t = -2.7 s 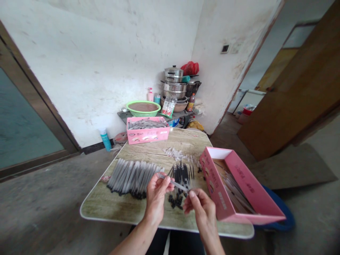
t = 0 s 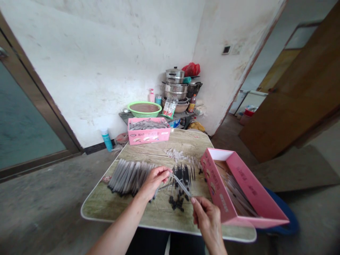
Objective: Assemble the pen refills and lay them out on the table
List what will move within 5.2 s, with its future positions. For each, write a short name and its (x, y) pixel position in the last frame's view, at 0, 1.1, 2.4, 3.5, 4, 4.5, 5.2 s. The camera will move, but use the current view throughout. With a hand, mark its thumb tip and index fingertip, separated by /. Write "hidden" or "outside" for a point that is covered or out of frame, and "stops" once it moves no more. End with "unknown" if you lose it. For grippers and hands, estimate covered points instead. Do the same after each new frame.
thin pen refill: hidden hidden (169, 184) (181, 176) (177, 180) (173, 184) (173, 183)
left hand: (170, 172)/(173, 173) (174, 175)/(177, 177) (165, 177)/(167, 178) (179, 177)/(180, 179) (178, 181)/(176, 161) (175, 174)/(173, 177) (174, 173)/(175, 173)
right hand: (193, 200)/(193, 211) (187, 202)/(186, 216) (194, 202)/(192, 204) (240, 195)/(234, 194) (237, 197)/(232, 196) unknown

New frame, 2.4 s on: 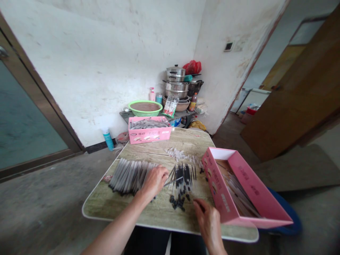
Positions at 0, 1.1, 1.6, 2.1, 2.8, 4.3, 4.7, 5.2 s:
translucent pen barrel: hidden hidden hidden hidden (191, 197) (201, 184) (203, 180) (202, 181)
thin pen refill: (169, 183) (182, 175) (178, 179) (174, 184) (173, 182) (176, 194) (174, 208) (173, 207)
left hand: (166, 176)/(167, 177) (180, 177)/(181, 178) (178, 181)/(177, 160) (175, 174)/(174, 177) (175, 173)/(176, 173) (180, 187)/(183, 190) (184, 201)/(185, 209) (184, 201)/(185, 210)
right hand: (195, 201)/(192, 203) (242, 194)/(236, 194) (239, 197)/(234, 195) unknown

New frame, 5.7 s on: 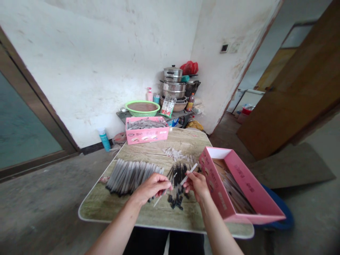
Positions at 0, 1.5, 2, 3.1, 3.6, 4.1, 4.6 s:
translucent pen barrel: hidden hidden (203, 174) (183, 186) (173, 183) (171, 180) (171, 180)
thin pen refill: (165, 190) (172, 192) (175, 198) (178, 203) hidden hidden hidden
left hand: (172, 183)/(172, 191) (178, 184)/(179, 191) (181, 191)/(182, 199) (182, 182)/(187, 191) (172, 176)/(175, 178) (173, 176)/(174, 178) (172, 179)/(173, 180)
right hand: (187, 169)/(187, 175) (234, 178)/(234, 177) (208, 168)/(209, 173) (184, 177)/(187, 188) (188, 194)/(190, 198) (193, 190)/(192, 191) (190, 190)/(189, 189)

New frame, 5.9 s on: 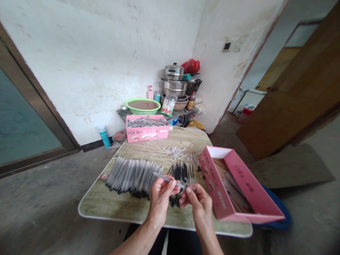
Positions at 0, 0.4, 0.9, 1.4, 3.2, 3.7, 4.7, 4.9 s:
translucent pen barrel: (169, 179) (170, 180) (171, 181) (170, 182) (194, 180) stops
left hand: (176, 181)/(174, 180) (175, 181)/(174, 180) (176, 181)/(174, 180) (175, 183)/(174, 182) (166, 153)/(168, 153) (136, 126)/(135, 121) (177, 159)/(179, 157) (176, 158)/(179, 157)
right hand: (189, 188)/(187, 193) (190, 187)/(186, 197) (191, 186)/(187, 198) (188, 188)/(188, 202) (204, 192)/(199, 199) (202, 192)/(198, 201) (202, 193)/(199, 203) (202, 193)/(198, 203)

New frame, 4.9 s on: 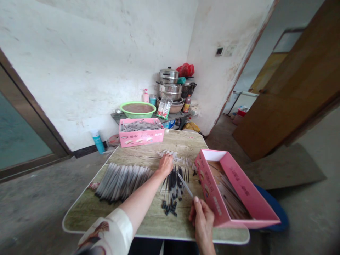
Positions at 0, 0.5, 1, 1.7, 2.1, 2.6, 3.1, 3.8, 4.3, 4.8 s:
translucent pen barrel: (186, 187) (186, 187) (174, 191) (167, 195) (167, 197) (166, 199) (169, 187) hidden hidden hidden
small clear pen tip: hidden (171, 158) (162, 176) (158, 179) (160, 182) (162, 184) (168, 167) hidden hidden hidden
left hand: (171, 162)/(174, 161) (172, 161)/(173, 159) (161, 177)/(161, 173) (157, 177)/(160, 174) (159, 178)/(161, 174) (162, 178)/(165, 176) (173, 188)/(173, 179) (134, 179)/(133, 171) (136, 178)/(134, 170) (167, 184)/(167, 183)
right hand: (196, 200)/(193, 210) (197, 199)/(194, 209) (190, 207)/(188, 220) (178, 213)/(176, 217) (176, 216)/(173, 212) (176, 213)/(172, 225) (179, 205)/(174, 215) (190, 206)/(189, 212) (226, 191)/(228, 196) unknown

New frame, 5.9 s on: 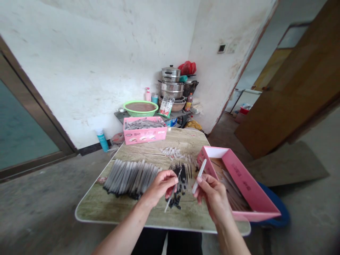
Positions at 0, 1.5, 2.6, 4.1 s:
translucent pen barrel: (199, 176) (185, 185) (167, 183) (170, 181)
thin pen refill: (173, 190) (185, 207) hidden hidden
left hand: (178, 178)/(177, 182) (182, 181)/(181, 185) (165, 173)/(165, 174) (163, 172)/(162, 176)
right hand: (199, 179)/(199, 186) (184, 182)/(185, 192) (186, 192)/(185, 195) (186, 192)/(186, 188)

